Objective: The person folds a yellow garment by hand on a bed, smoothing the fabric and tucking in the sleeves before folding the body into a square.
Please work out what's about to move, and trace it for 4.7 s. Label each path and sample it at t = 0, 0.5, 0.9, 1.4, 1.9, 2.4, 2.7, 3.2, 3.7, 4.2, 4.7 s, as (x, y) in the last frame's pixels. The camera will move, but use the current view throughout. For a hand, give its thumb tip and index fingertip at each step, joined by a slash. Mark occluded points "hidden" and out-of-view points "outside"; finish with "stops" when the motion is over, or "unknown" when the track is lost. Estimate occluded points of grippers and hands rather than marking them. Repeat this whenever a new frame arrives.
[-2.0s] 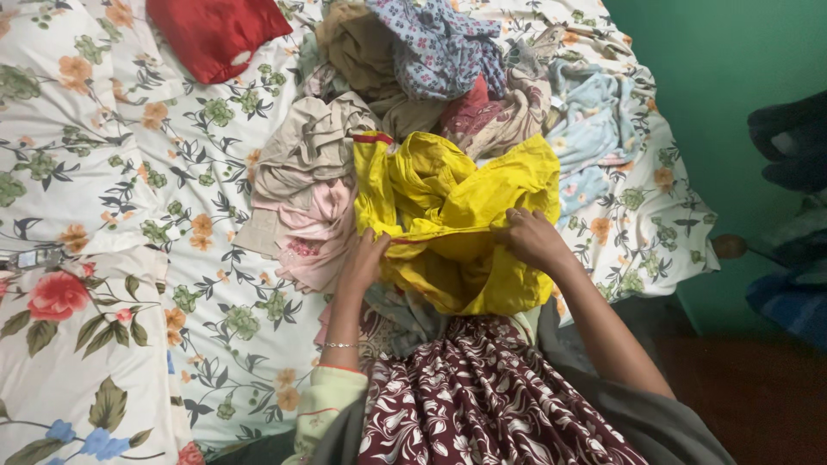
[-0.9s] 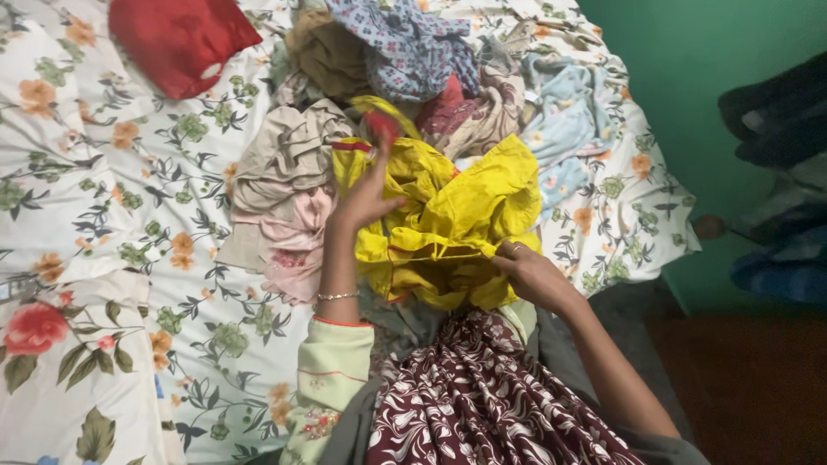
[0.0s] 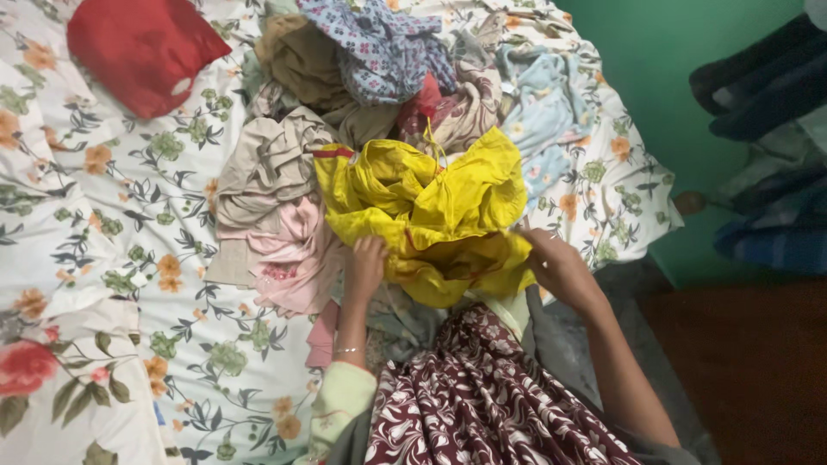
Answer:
yellow tunic with red trim: (429, 213) (459, 220) (512, 352) outside outside outside outside outside outside outside outside
left hand: (385, 251)/(381, 242) (384, 229)/(383, 217) (395, 427)/(392, 405) outside outside outside outside outside outside (425, 443)/(423, 430) outside
right hand: (533, 256)/(521, 236) (575, 245)/(577, 226) (629, 394)/(634, 382) outside outside outside outside outside outside outside/(576, 460) (483, 397)/(486, 388)

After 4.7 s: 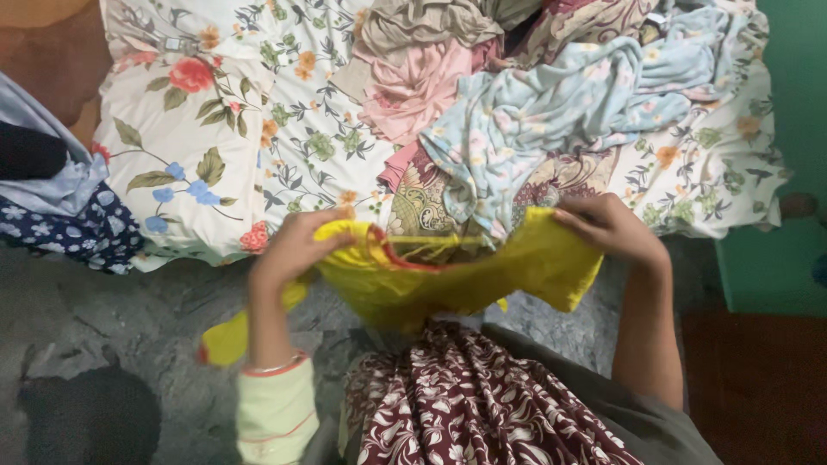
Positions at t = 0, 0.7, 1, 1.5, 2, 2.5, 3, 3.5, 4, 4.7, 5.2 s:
yellow tunic with red trim: (433, 291) (340, 153) (340, 106) (371, 108) (385, 122) (386, 142) (386, 170) (391, 175) (395, 178) (402, 180) (389, 186)
left hand: (351, 237)/(350, 223) (263, 21)/(245, 21) outside (336, 18)/(331, 15) (364, 52)/(353, 28) (383, 120)/(378, 93) (405, 225)/(402, 209) (435, 255)/(435, 249) (449, 250)/(444, 248) (450, 259)/(447, 251) (466, 235)/(455, 219)
right hand: (561, 217)/(562, 218) (466, 30)/(472, 27) outside (430, 28)/(437, 31) (424, 50)/(435, 35) (443, 144)/(445, 145) (455, 229)/(457, 222) (459, 230)/(453, 234) (453, 231)/(447, 242) (481, 224)/(480, 232) (465, 294)/(467, 296)

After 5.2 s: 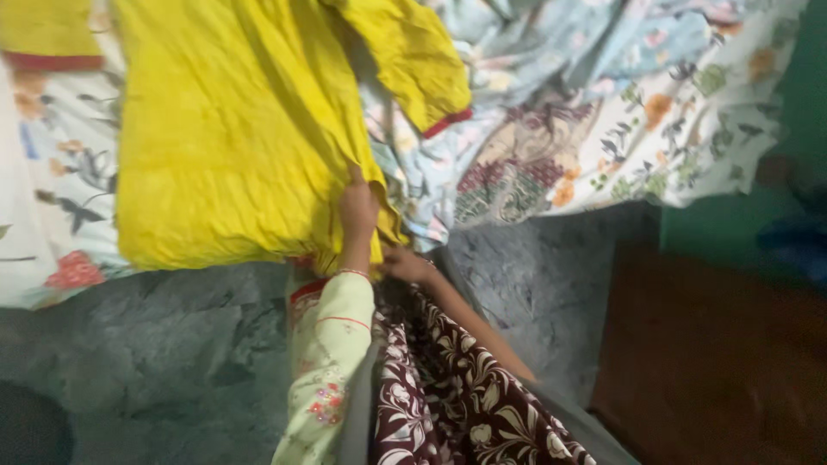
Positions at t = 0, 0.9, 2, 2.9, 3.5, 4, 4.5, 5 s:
yellow tunic with red trim: (246, 123) (254, 153) (265, 173) (235, 173) (241, 157) (274, 136) (243, 94) (205, 44)
left hand: (372, 186)/(355, 164) (212, 271)/(191, 254) (211, 290)/(217, 269) (190, 287)/(174, 245) (175, 288)/(151, 257) (185, 235)/(180, 223) (117, 33)/(124, 36) outside
right hand: (376, 265)/(380, 263) (354, 254)/(351, 238) (224, 273)/(251, 259) (202, 325)/(196, 298) (181, 259)/(183, 244) (250, 227)/(261, 224) (328, 62)/(338, 68) outside

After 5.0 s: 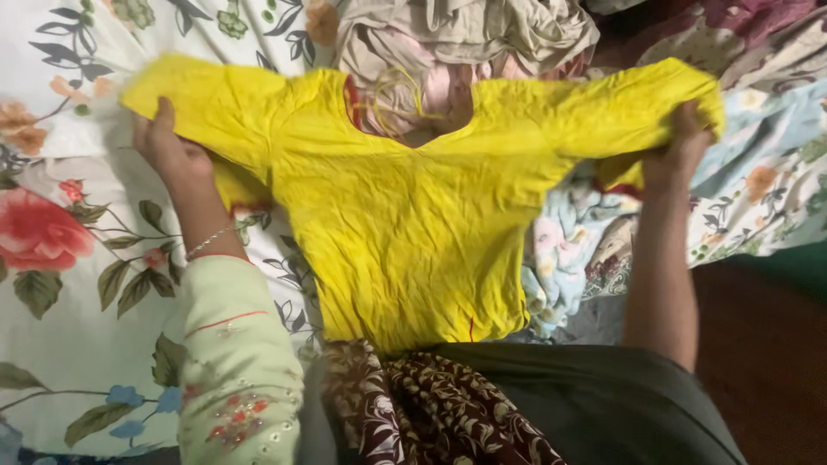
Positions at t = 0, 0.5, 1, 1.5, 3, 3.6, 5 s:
yellow tunic with red trim: (413, 226) (409, 227) (409, 238) (463, 409) outside outside outside
left hand: (168, 104)/(154, 88) (127, 169)/(84, 126) (292, 140)/(276, 122) (460, 356)/(458, 288) unknown
right hand: (688, 102)/(679, 93) (691, 121)/(681, 82) (639, 160)/(656, 123) (500, 382)/(548, 303) unknown

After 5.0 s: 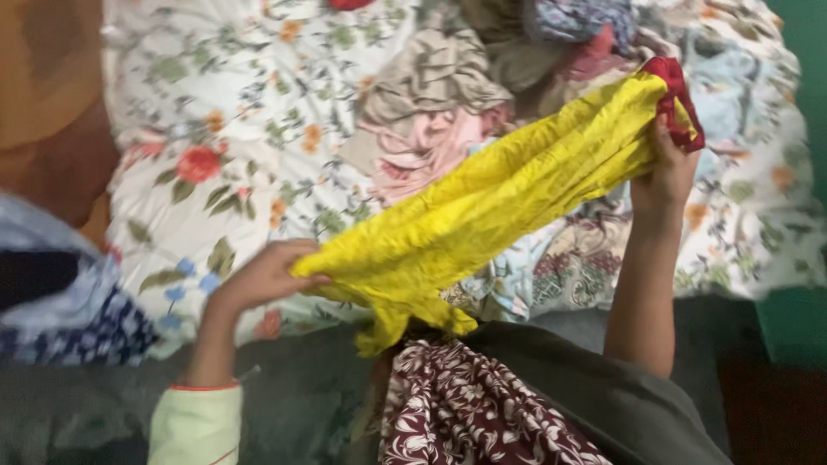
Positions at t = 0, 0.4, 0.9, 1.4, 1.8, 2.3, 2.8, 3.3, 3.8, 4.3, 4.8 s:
yellow tunic with red trim: (433, 245) (285, 323) (255, 371) (234, 269) (255, 135) (307, 154) (295, 170) (309, 188) (317, 195) (319, 197) (318, 209)
left hand: (328, 285)/(325, 264) (176, 393)/(162, 377) (185, 402)/(180, 367) (139, 264)/(155, 233) (224, 68)/(214, 54) (359, 220)/(352, 207) (389, 305)/(389, 304) (345, 261)/(339, 255) (353, 255)/(347, 252) (364, 261)/(350, 253) (371, 265)/(363, 251)
right hand: (660, 121)/(667, 95) (472, 133)/(474, 104) (472, 156)/(474, 136) (465, 97)/(464, 91) (444, 16)/(450, 15) (409, 31)/(419, 28) (354, 143)/(350, 138) (376, 246)/(374, 245) (372, 265)/(372, 259) (372, 266)/(369, 266) (372, 245)/(370, 255)

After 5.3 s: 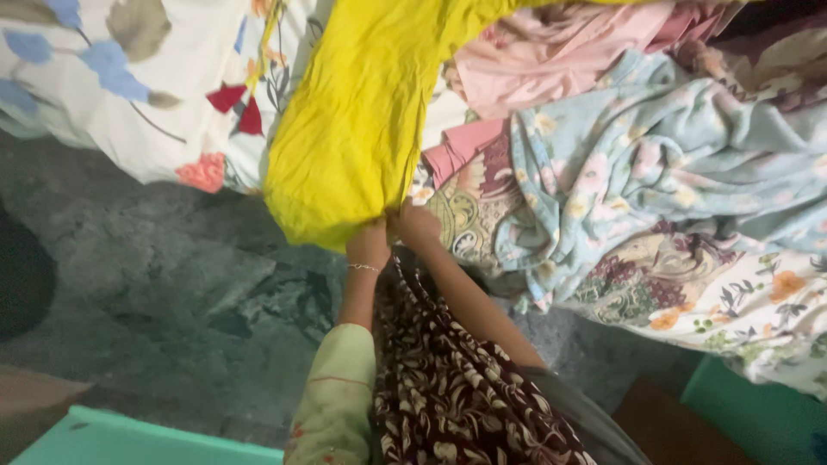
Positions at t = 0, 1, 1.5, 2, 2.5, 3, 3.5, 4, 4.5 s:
yellow tunic with red trim: (362, 103) outside outside outside (379, 11) (379, 19) (376, 23) (372, 38) (337, 83)
left hand: (382, 233)/(381, 219) outside (460, 33)/outside outside/(366, 21) (332, 130)/(317, 110) (373, 163)/(368, 135) (372, 167)/(374, 145) (419, 63)/(416, 18) (376, 109)/(362, 73)
right hand: (388, 209)/(408, 208) outside outside (412, 66)/(406, 22) (356, 150)/(341, 104) (367, 117)/(364, 79) (367, 124)/(362, 84) outside (407, 83)/(379, 50)

